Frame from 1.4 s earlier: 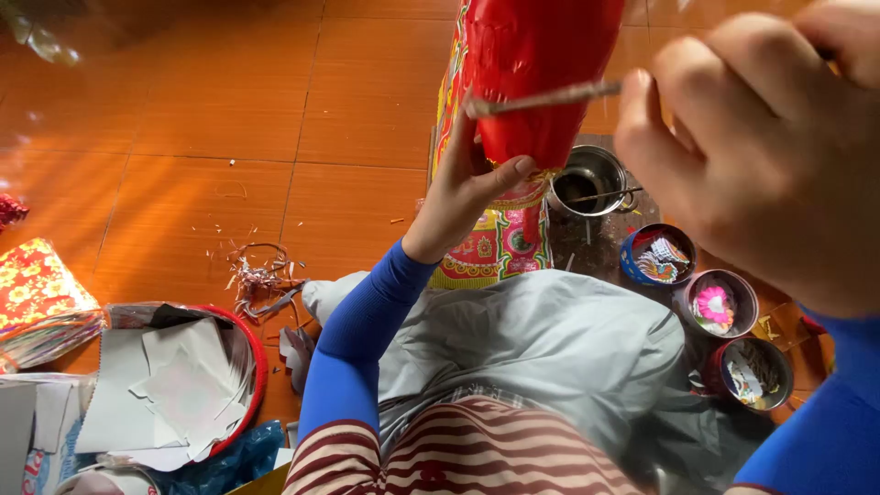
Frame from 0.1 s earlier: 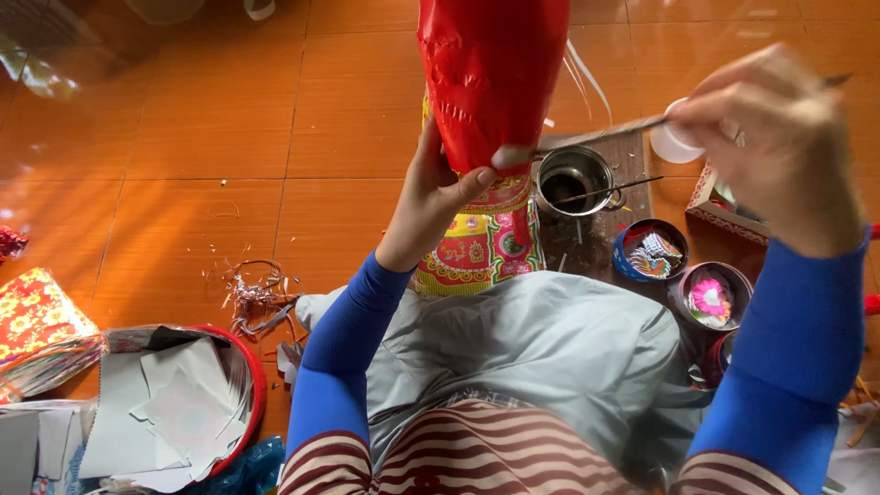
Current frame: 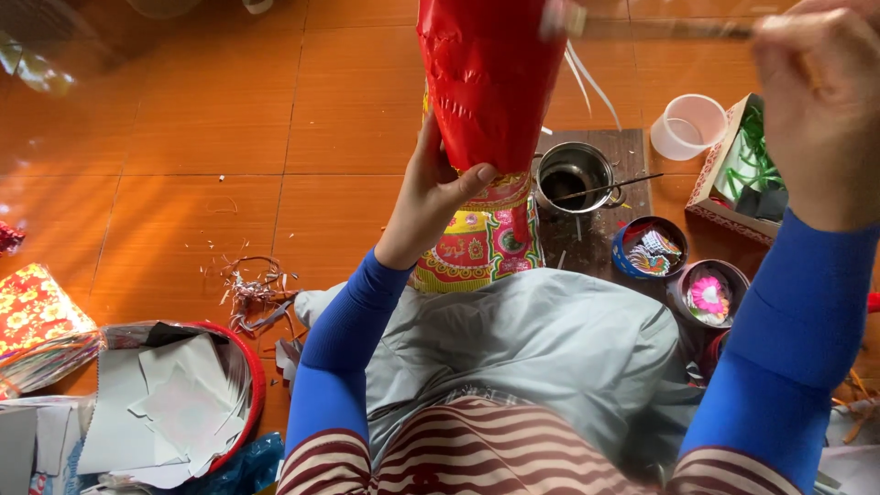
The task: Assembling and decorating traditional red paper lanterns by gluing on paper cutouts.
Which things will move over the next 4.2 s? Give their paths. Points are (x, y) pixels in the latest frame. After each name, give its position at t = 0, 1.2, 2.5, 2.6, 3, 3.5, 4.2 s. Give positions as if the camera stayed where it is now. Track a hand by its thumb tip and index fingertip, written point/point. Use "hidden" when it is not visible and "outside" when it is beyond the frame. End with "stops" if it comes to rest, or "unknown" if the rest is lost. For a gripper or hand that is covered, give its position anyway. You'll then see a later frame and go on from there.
glue brush with white swab tip: (687, 28) (592, 23) (567, 214) (568, 226) (590, 261) (457, 260) (472, 266)
left hand: (489, 171)/(455, 92) (490, 166)/(472, 101) (429, 260)/(441, 231) (429, 255)/(443, 233) (418, 213)/(451, 181) (391, 184)/(453, 170) (385, 191)/(432, 169)
right hand: (676, 105)/(687, 103) (698, 64)/(677, 47) (577, 220)/(583, 220) (582, 242)/(582, 241) (569, 298)/(574, 287) (460, 310)/(461, 290) (476, 312)/(481, 296)

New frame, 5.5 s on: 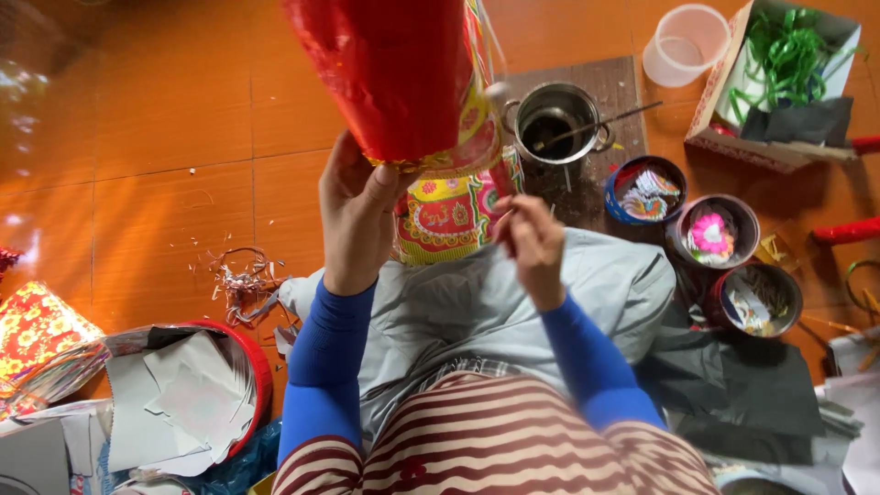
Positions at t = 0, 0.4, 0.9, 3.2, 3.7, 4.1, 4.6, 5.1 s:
glue brush with white swab tip: (505, 172) (570, 140) (565, 127) hidden hidden (548, 138) (533, 169) (533, 169)
left hand: (386, 163)/(380, 115) (382, 176)/(357, 122) (393, 179)/(379, 158) (416, 220)/(409, 196) (378, 210)/(378, 201) (434, 340)/(439, 342) (423, 292)/(434, 287) (422, 291)/(430, 282)
right hand: (519, 214)/(503, 207) (581, 145)/(580, 148) (585, 141)/(580, 134) unknown

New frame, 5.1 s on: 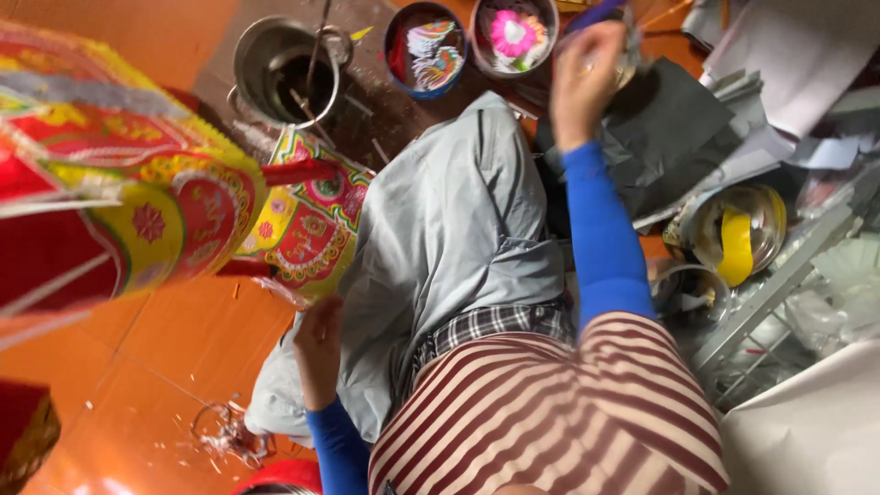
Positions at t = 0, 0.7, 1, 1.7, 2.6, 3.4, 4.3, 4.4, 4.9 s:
dark blue scalloped paper strip: (594, 16) (275, 284) (274, 277) (145, 280) (135, 317) (135, 310) (184, 142) (182, 143) (113, 209)
left hand: (337, 312)/(337, 298) (223, 355)/(213, 348) (210, 400)/(197, 390) outside outside outside outside outside outside
right hand: (559, 49)/(562, 51) (361, 197)/(349, 187) (366, 106)/(376, 97) outside outside outside (61, 50)/(44, 39) (57, 43)/(34, 30) (13, 24)/(15, 37)

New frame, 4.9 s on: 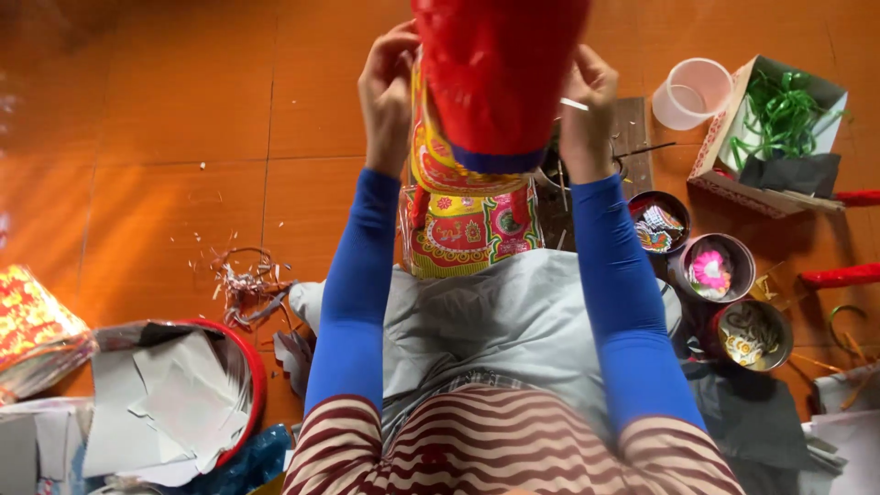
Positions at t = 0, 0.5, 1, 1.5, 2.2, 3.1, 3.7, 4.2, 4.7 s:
dark blue scalloped paper strip: (498, 161) (489, 145) (485, 164) (486, 199) stops
left hand: (415, 63)/(422, 44) (398, 81)/(415, 52) (405, 71)/(407, 43) (274, 261)/(282, 251) (276, 398)/(285, 399) (239, 392)/(225, 390) (218, 390)/(220, 392) (239, 386)/(226, 390) (242, 384)/(238, 383)
right hand: (566, 55)/(545, 54) (535, 79)/(507, 48) (545, 93)/(540, 67) (556, 227)/(559, 195) (467, 277)/(464, 276) (454, 291)/(452, 290) (455, 303)/(452, 300) (458, 309)/(456, 306) (462, 310)/(459, 306)

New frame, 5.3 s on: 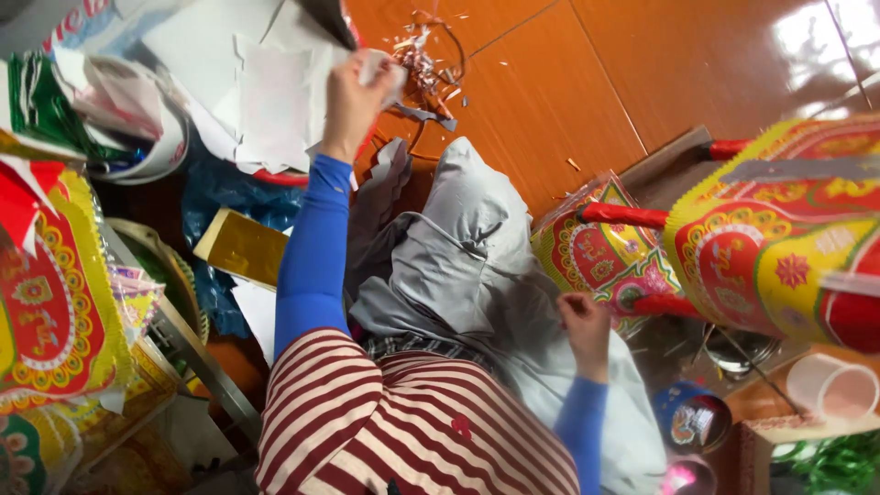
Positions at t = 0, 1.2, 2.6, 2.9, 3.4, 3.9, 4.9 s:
thin white paper strips: (382, 76) (585, 257) (714, 339) (692, 328) (685, 328) (723, 300) outside
thin white paper strips: hidden hidden (767, 384) (766, 372) (793, 420) (772, 398) outside
left hand: (394, 73)/(392, 66) (614, 225)/(614, 231) (711, 338)/(706, 329) (709, 335)/(709, 332) (696, 335)/(701, 332) (729, 305)/(732, 299) outside
right hand: (562, 300)/(561, 294) (764, 331)/(765, 327) (743, 364)/(760, 360) (717, 360)/(736, 350) (727, 360)/(741, 353) (758, 386)/(771, 387) outside

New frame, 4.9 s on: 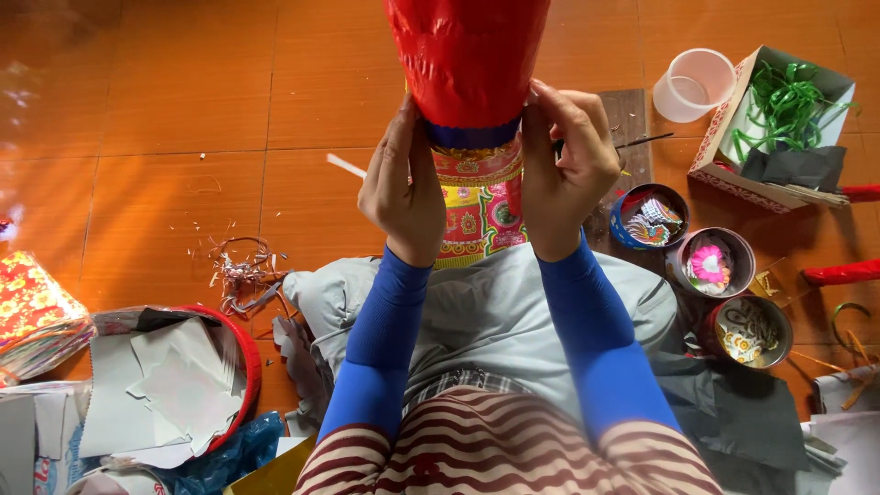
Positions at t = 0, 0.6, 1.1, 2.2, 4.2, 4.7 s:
thin white paper strips: (352, 168) (470, 181) stops
thin white paper strips: (531, 94) (509, 153) (514, 139) (499, 157) stops
left hand: (414, 131)/(404, 101) (410, 151)/(400, 104) (394, 165)/(385, 105) (467, 207)/(428, 154) (450, 288)/(454, 283) (449, 289)/(452, 284)
right hand: (531, 108)/(537, 83) (533, 100)/(531, 77) (532, 121)/(526, 96) (492, 183)/(522, 140) (689, 217)/(694, 221) (689, 240)/(705, 241)

